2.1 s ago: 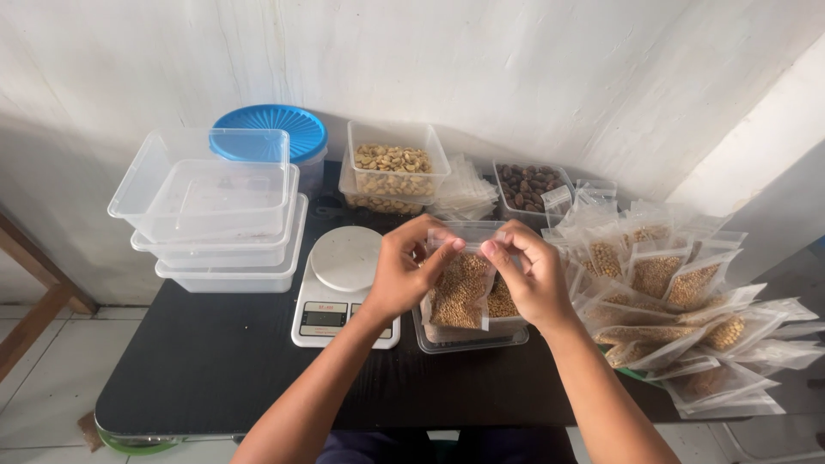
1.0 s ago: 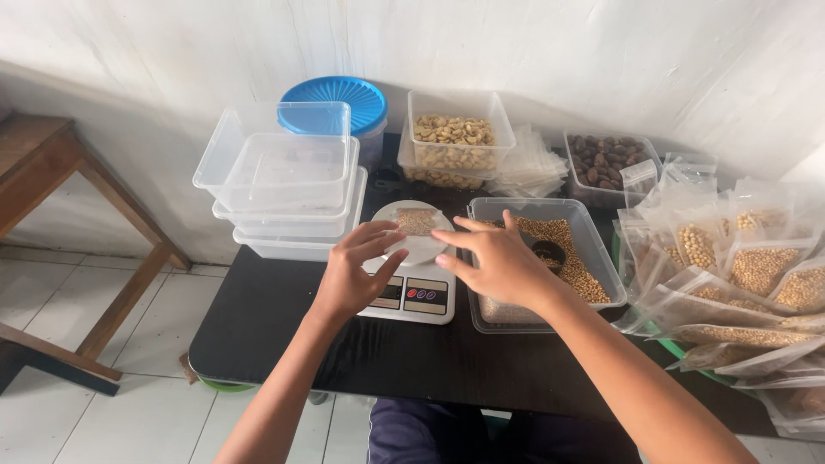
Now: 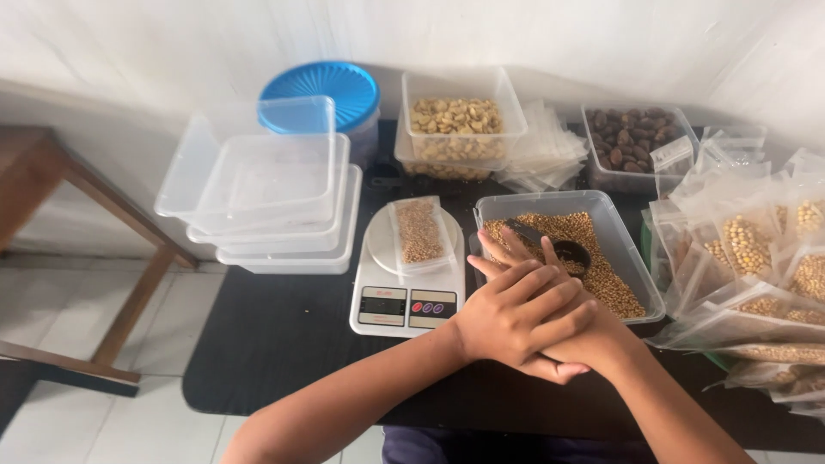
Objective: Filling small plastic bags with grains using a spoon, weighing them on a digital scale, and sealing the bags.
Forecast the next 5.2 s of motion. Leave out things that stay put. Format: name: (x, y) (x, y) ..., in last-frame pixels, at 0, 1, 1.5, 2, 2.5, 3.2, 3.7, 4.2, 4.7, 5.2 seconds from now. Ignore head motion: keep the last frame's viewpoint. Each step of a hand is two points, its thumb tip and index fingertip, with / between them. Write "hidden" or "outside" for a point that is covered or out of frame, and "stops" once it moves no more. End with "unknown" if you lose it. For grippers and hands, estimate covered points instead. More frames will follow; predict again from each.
small clear zip bag of grains: (419, 235) (419, 235) (419, 235) (419, 235) (419, 235) (428, 230) (430, 198) (506, 315) (507, 395) (529, 418)
left hand: (585, 375)/(594, 308) (638, 253)/(619, 215) (670, 276)/(671, 250) (703, 299)/(719, 293) (476, 214)/(501, 205) (450, 294)/(437, 219) (410, 191)/(415, 201) (511, 341)/(513, 286) (499, 436)/(546, 311) outside/(569, 319)
right hand: (493, 327)/(473, 261) (500, 296)/(479, 259) (493, 299)/(472, 258) (497, 302)/(475, 257) (500, 287)/(482, 259) (508, 268)/(495, 251) (507, 269)/(497, 255) (548, 321)/(526, 295) (555, 380)/(555, 334) (569, 402)/(566, 402)

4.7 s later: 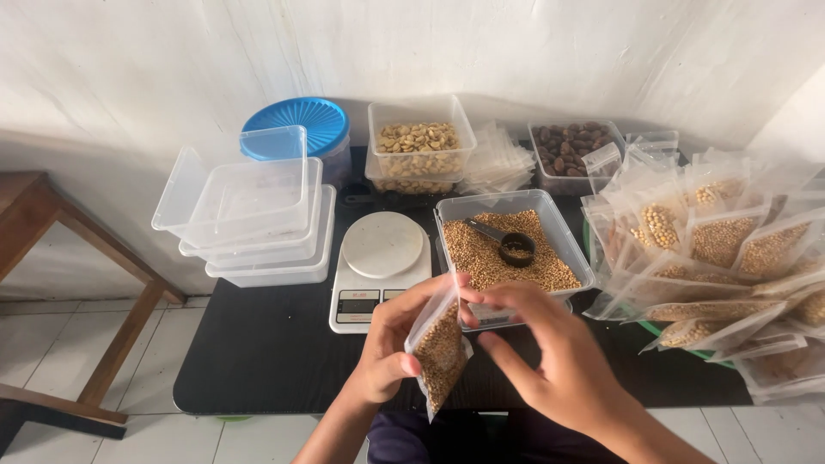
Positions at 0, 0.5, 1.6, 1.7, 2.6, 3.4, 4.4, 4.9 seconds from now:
small clear zip bag of grains: (440, 351) (457, 375) (454, 390) (454, 388) (457, 398) (449, 389) (431, 398) (427, 407)
left hand: (415, 362)/(465, 279) (453, 396)/(483, 284) (444, 365)/(495, 305) (444, 366)/(490, 305) (454, 375)/(492, 327) (438, 361)/(475, 321) (447, 370)/(466, 324) (439, 369)/(472, 326)
right hand: (481, 338)/(478, 300) (479, 343)/(472, 339) (472, 332)/(482, 324) (473, 334)/(480, 320) (480, 339)/(486, 333) (485, 329)/(476, 328) (463, 350)/(473, 349) (465, 352)/(461, 353)

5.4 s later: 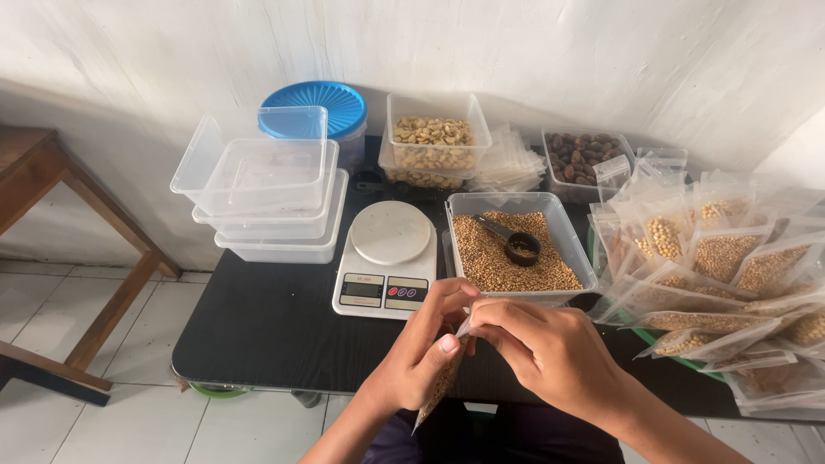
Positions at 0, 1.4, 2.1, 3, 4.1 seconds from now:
small clear zip bag of grains: (445, 374) (461, 301) (466, 224) (456, 212) (470, 222)
black measuring spoon: (509, 240) (509, 240) (513, 226) (525, 217) (523, 202)
left hand: (457, 337)/(479, 298) (458, 319)/(477, 270) (486, 252)/(474, 190) (483, 233)/(457, 177) (497, 242)/(471, 190)
right hand: (479, 328)/(476, 324) (516, 271)/(504, 260) (504, 237)/(513, 216) (522, 205)/(528, 212) (517, 195)/(522, 203)

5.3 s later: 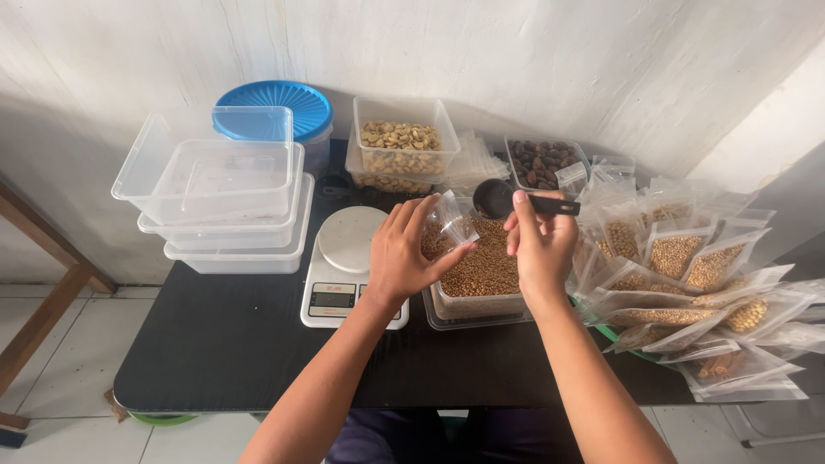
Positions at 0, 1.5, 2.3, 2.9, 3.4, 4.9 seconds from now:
small clear zip bag of grains: (443, 229) (430, 248) (426, 253) (411, 245) (391, 252) (358, 246)
black measuring spoon: (518, 201) hidden hidden hidden hidden (503, 225)
left hand: (472, 246)/(440, 196) (417, 205)/(418, 229) (429, 214)/(430, 223) (418, 210)/(419, 225) (377, 226)/(380, 238) (510, 328)/(522, 292)
right hand: (521, 195)/(520, 202) (457, 205)/(457, 222) (441, 216)/(439, 224) (429, 215)/(430, 225) (402, 231)/(422, 246) (440, 296)/(414, 264)

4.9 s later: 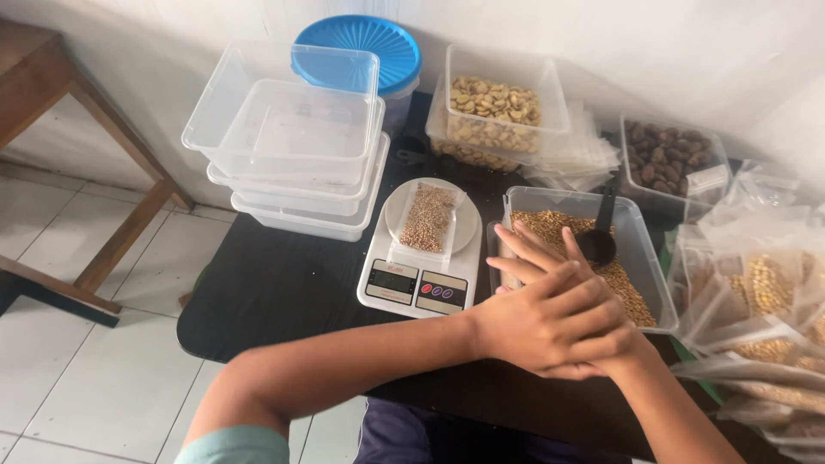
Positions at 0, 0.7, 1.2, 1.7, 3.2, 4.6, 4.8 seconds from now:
small clear zip bag of grains: (427, 222) (427, 222) (427, 222) (427, 222) (466, 283) outside outside
left hand: (602, 373)/(625, 331) (593, 303)/(606, 292) (575, 290)/(557, 228) (593, 305)/(615, 293) (466, 304)/(435, 296) outside outside
right hand: (512, 301)/(489, 259) (519, 274)/(491, 255) (557, 257)/(570, 253) (549, 285)/(526, 262) (512, 332)/(506, 285) outside outside

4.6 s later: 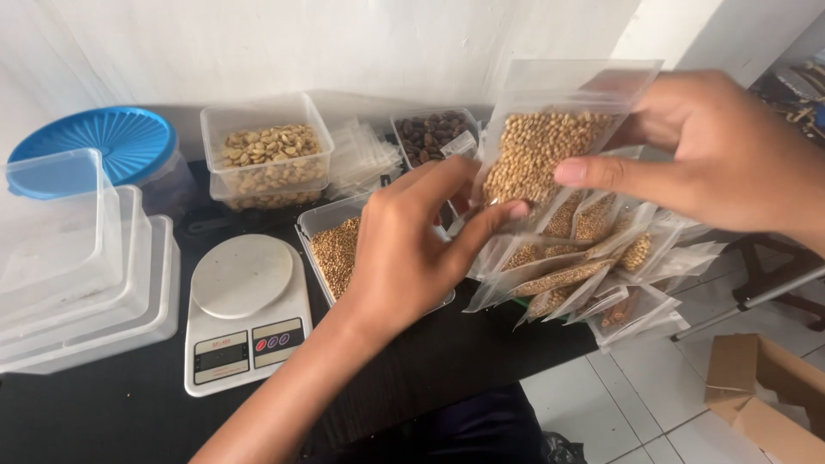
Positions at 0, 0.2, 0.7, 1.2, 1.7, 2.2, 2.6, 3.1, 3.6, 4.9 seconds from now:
small clear zip bag of grains: (548, 148) (564, 145) (585, 115) (568, 104) (565, 133) (564, 161) (572, 173) (541, 168) hidden hidden
empty clear zip bag: hidden hidden hidden hidden hidden hidden hidden hidden (372, 155) (335, 145)
left hand: (521, 215)/(474, 216) (544, 191)/(520, 143) (563, 132)/(560, 105) (558, 112)/(549, 104) (554, 144)/(555, 126) (561, 186)/(569, 152) (567, 195)/(577, 150) (430, 133)/(418, 126) (359, 174)/(355, 157) (295, 151)/(296, 117)
right hand: (565, 190)/(533, 127) (585, 172)/(591, 100) (603, 127)/(615, 71) (583, 109)/(572, 57) (581, 134)/(555, 113) (570, 132)/(551, 149) (573, 141)/(569, 151) (499, 133)/(494, 117) (405, 163)/(403, 150) (388, 147)/(381, 108)

